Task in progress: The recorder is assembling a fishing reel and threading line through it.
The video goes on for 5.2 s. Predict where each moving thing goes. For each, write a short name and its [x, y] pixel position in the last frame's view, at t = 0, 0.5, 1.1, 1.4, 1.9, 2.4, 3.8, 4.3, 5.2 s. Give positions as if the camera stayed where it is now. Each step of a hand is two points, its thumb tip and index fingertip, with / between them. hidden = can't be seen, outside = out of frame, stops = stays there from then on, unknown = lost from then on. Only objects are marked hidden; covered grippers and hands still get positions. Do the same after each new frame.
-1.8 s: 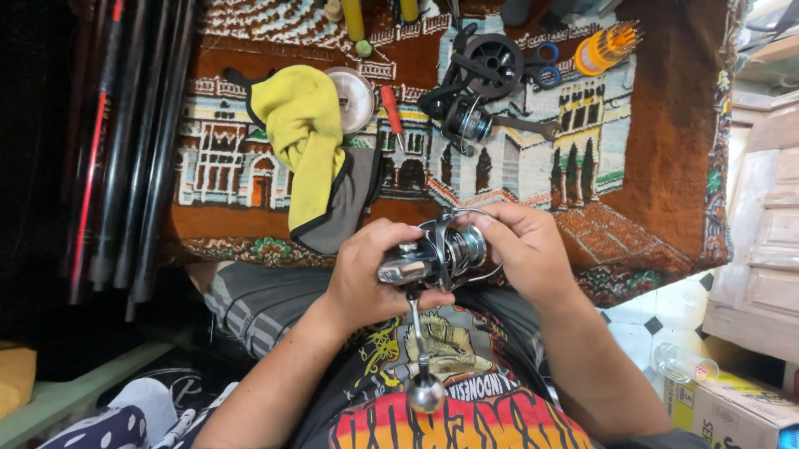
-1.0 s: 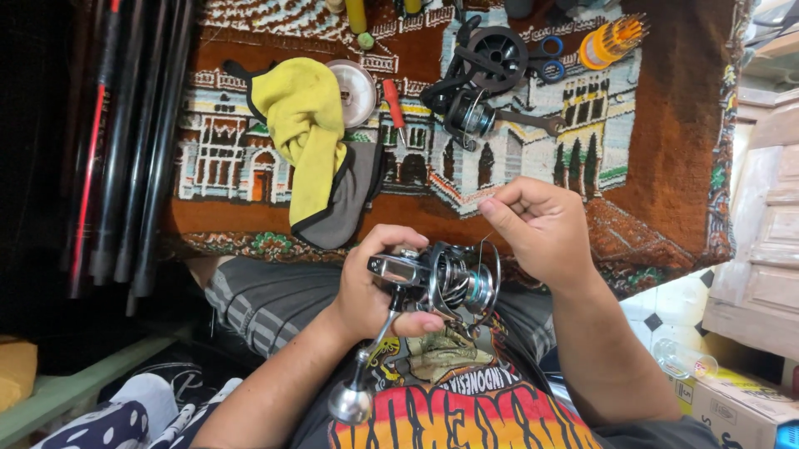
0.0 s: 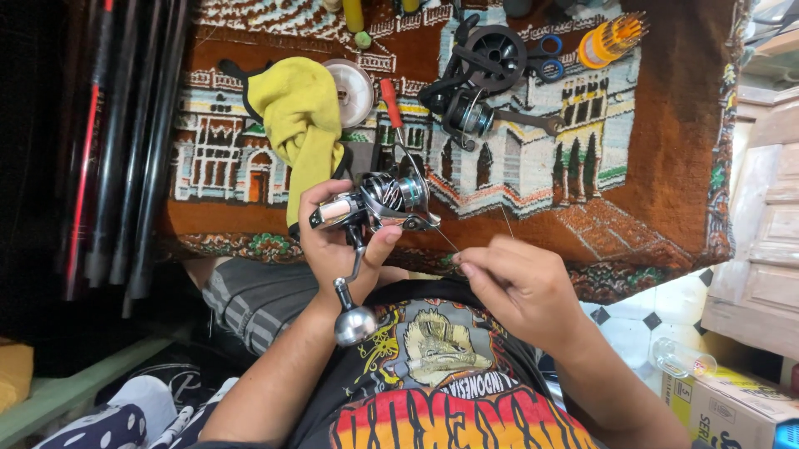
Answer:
silver spinning fishing reel: [378, 203] [404, 221] [400, 202] [413, 189] outside outside [409, 214] [416, 219] [432, 164]
left hand: [399, 228]/[343, 183] [433, 266]/[362, 206] [428, 241]/[357, 179] [413, 218]/[390, 172] outside outside [372, 223]/[370, 196] [400, 223]/[394, 204] [406, 177]/[398, 149]
right hand: [465, 266]/[451, 262] [434, 275]/[489, 165] [449, 237]/[460, 197] [471, 208]/[473, 182] outside outside [440, 257]/[446, 248] [469, 210]/[473, 215] [458, 202]/[467, 185]

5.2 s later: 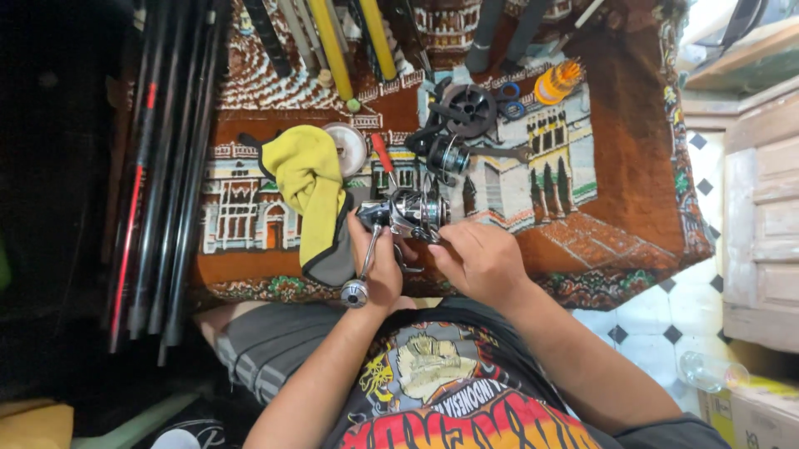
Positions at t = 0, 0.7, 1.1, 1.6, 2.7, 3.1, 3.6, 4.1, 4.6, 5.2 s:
silver spinning fishing reel: [406, 213] [402, 217] [398, 213] [394, 210] [400, 216] [397, 223] [389, 215] [388, 202] [404, 174] [389, 159]
left hand: [385, 227]/[376, 202] [374, 222]/[375, 206] [375, 220]/[368, 204] [373, 223]/[361, 206] [372, 231]/[368, 207] [368, 234]/[366, 210] [357, 226]/[356, 212] [357, 218]/[358, 206] [373, 194]/[377, 186] [356, 177]/[360, 174]
right hand: [431, 245]/[438, 229] [435, 235]/[439, 230] [424, 241]/[430, 235] [417, 239]/[425, 230] [424, 255]/[430, 238] [432, 188]/[421, 192] [406, 240]/[418, 234] [429, 226]/[429, 227] [472, 168]/[466, 163] [450, 144]/[449, 139]

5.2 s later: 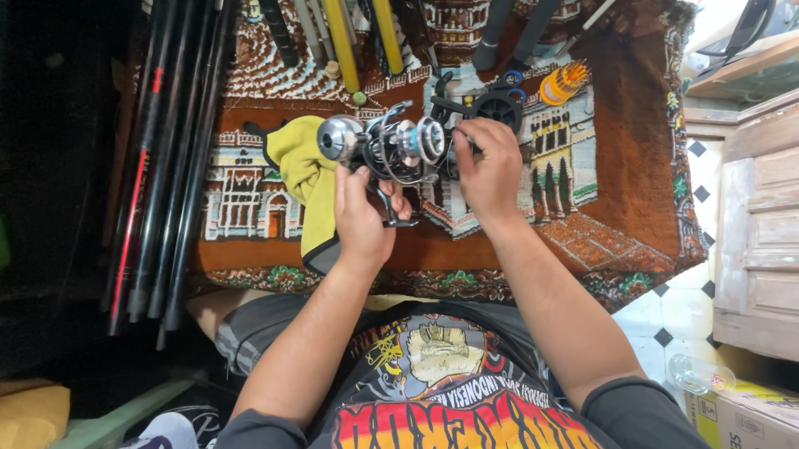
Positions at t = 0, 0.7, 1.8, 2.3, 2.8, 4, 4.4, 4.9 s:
silver spinning fishing reel: [395, 145] [394, 197] [404, 199] [406, 196] [410, 200] [407, 201] [403, 209] [395, 193]
left hand: [362, 161]/[365, 159] [362, 213]/[363, 203] [375, 209]/[375, 200] [379, 207]/[376, 201] [381, 210]/[380, 201] [378, 211]/[380, 204] [367, 214]/[365, 199] [364, 210]/[363, 203]
right hand: [455, 133]/[454, 127] [424, 211]/[429, 212] [404, 238]/[434, 217] [405, 235]/[429, 211] [410, 242]/[432, 213] [412, 236]/[443, 209] [409, 252]/[450, 190] [424, 225]/[422, 215]

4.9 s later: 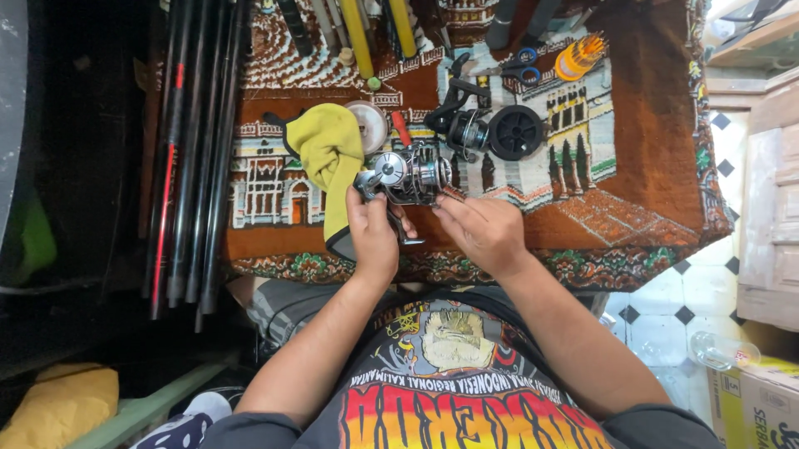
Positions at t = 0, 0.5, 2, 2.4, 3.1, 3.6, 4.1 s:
silver spinning fishing reel: [409, 176] [421, 197] [411, 173] [420, 189] [410, 179] [411, 182] [442, 177]
left hand: [380, 194]/[379, 187] [396, 207]/[390, 187] [381, 188]/[374, 179] [394, 198]/[389, 189] [386, 189]/[381, 184] [380, 187]/[375, 182] [433, 199]/[408, 127]
right hand: [440, 207]/[437, 198] [459, 171]/[460, 165] [427, 207]/[434, 201] [454, 164]/[453, 164] [434, 201]/[441, 196] [448, 181]/[436, 168] [452, 184]/[468, 166]

